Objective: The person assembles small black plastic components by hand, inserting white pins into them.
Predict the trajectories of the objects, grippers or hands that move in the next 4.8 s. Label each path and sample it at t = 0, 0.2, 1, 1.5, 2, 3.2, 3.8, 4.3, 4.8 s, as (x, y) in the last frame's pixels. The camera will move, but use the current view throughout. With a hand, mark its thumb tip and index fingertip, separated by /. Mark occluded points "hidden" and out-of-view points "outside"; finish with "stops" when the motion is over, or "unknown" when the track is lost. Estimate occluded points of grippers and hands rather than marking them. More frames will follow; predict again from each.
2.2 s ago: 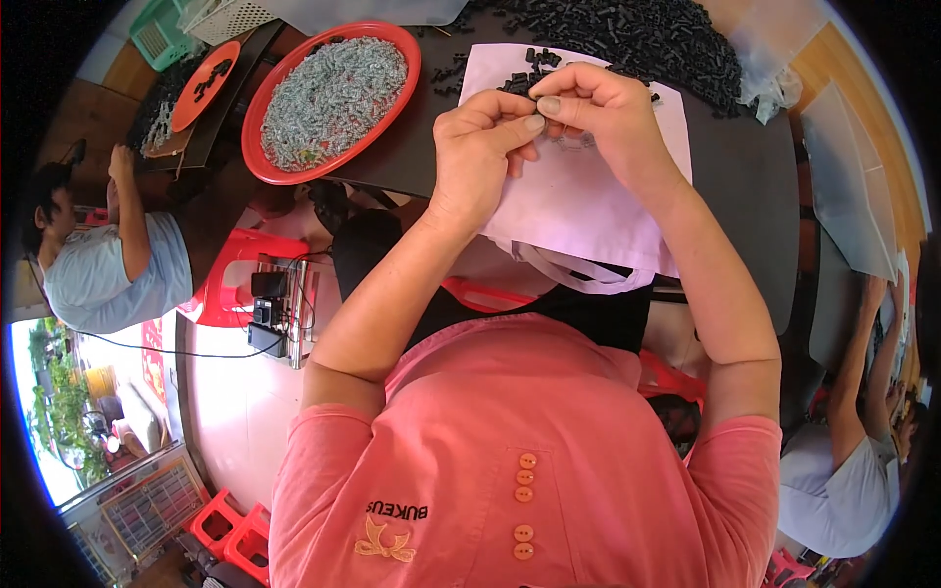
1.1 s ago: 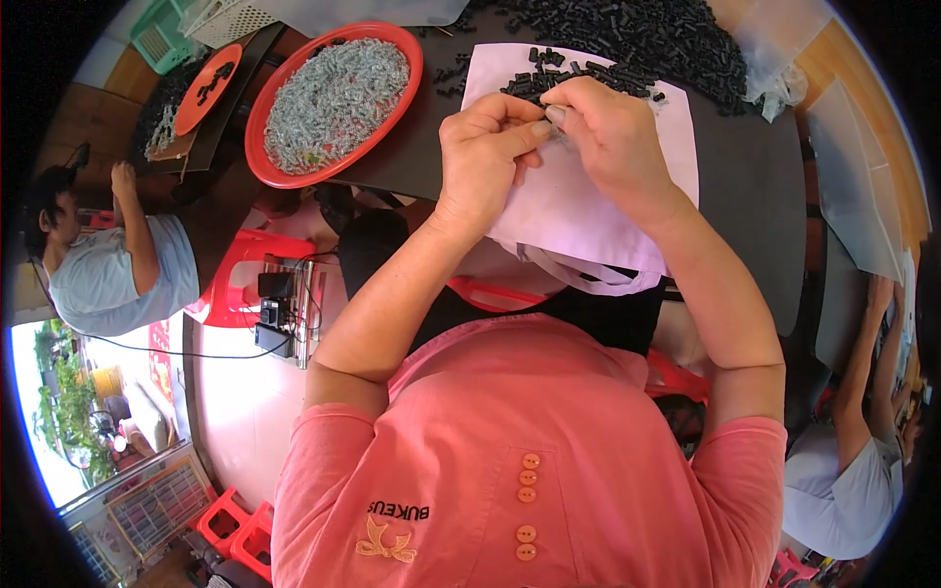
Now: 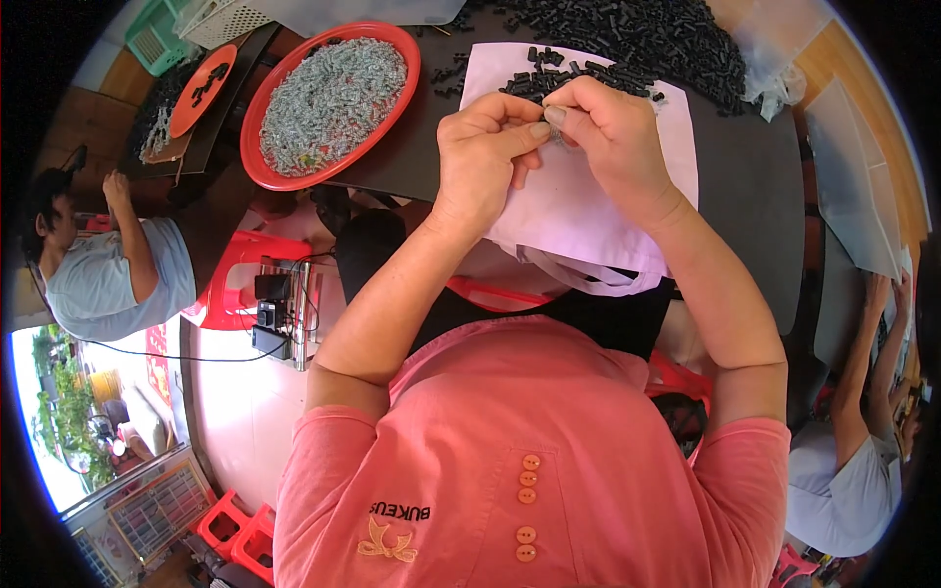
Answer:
small black plastic component: (544, 115) (545, 113) (558, 128) hidden hidden hidden hidden hidden hidden
small translucent white pin: hidden hidden hidden hidden hidden (562, 108) (564, 111) (558, 123) (559, 129)
left hand: (543, 124)/(545, 120) (539, 122)/(542, 119) (549, 121)/(553, 131) outside (513, 131)/(507, 118) (558, 119)/(554, 116) (565, 122)/(554, 123) (561, 133)/(549, 132) (557, 136)/(550, 133)
right hand: (557, 117)/(557, 113) (557, 122)/(557, 110) (543, 135)/(569, 129) (617, 52)/(625, 31) (558, 128)/(552, 120) (571, 100)/(567, 102) (571, 104)/(570, 108) (565, 121)/(579, 134) (569, 126)/(583, 136)

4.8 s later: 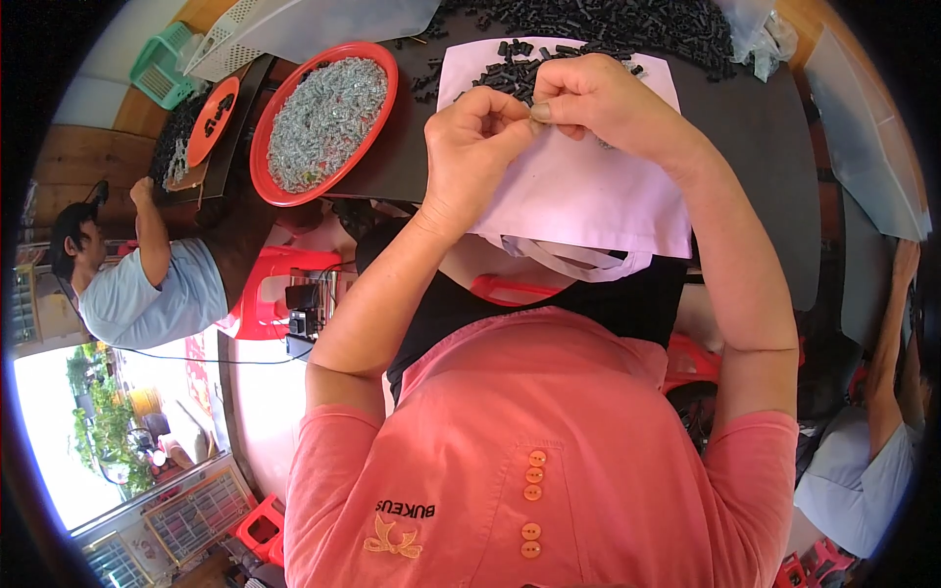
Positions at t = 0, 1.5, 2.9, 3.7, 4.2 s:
left hand: (532, 124)/(525, 122) (521, 121)/(522, 125) (517, 118)/(521, 118) stops
right hand: (540, 112)/(557, 120) (542, 114)/(552, 122) (541, 115)/(545, 114) stops

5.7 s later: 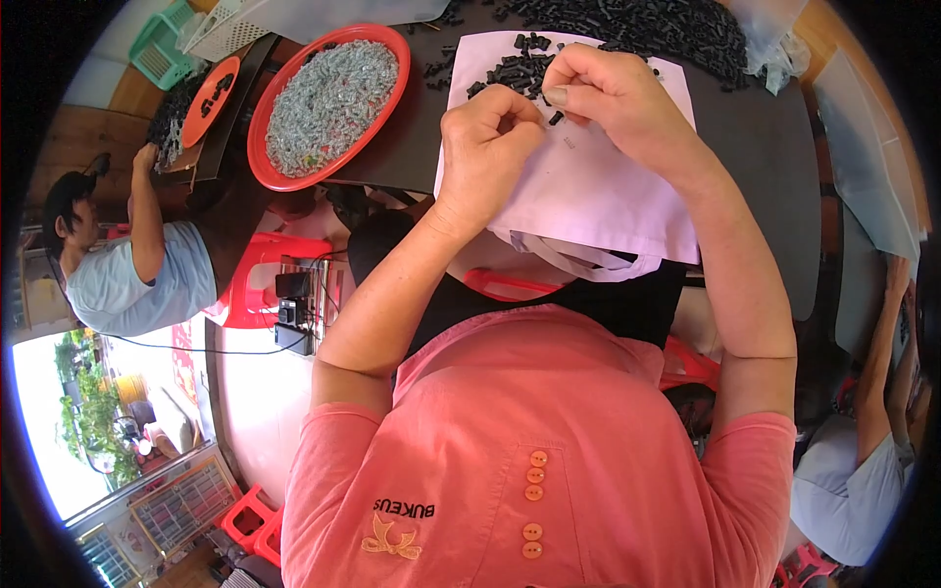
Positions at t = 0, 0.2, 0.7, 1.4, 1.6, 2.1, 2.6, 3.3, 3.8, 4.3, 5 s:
left hand: (530, 128)/(533, 126) (525, 129)/(531, 122) (523, 127)/(532, 118) (514, 128)/(518, 118) (497, 125)/(501, 115) (495, 119)/(498, 108) (495, 122)/(498, 111) (502, 126)/(501, 116) (502, 126)/(499, 115) (496, 123)/(496, 112) (440, 357)/(437, 351)
right hand: (556, 95)/(563, 101) (557, 91)/(564, 96) (562, 89)/(565, 94) (562, 93)/(563, 92) (563, 98)/(565, 95) (561, 105)/(563, 104) (563, 110)/(563, 112) (563, 111)/(566, 112) (560, 114)/(564, 114) (558, 116)/(564, 116) (566, 108)/(566, 111)

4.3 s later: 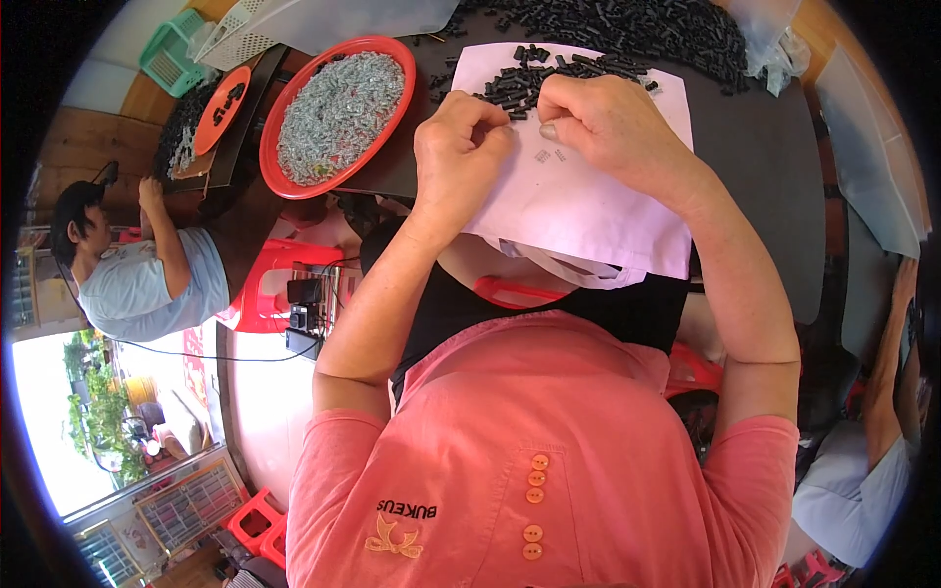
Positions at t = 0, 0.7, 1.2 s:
left hand: (499, 133)/(499, 122) (446, 361)/(443, 356) (396, 428)/(417, 406)
right hand: (558, 126)/(564, 125) (565, 117)/(566, 120) (571, 106)/(579, 105)

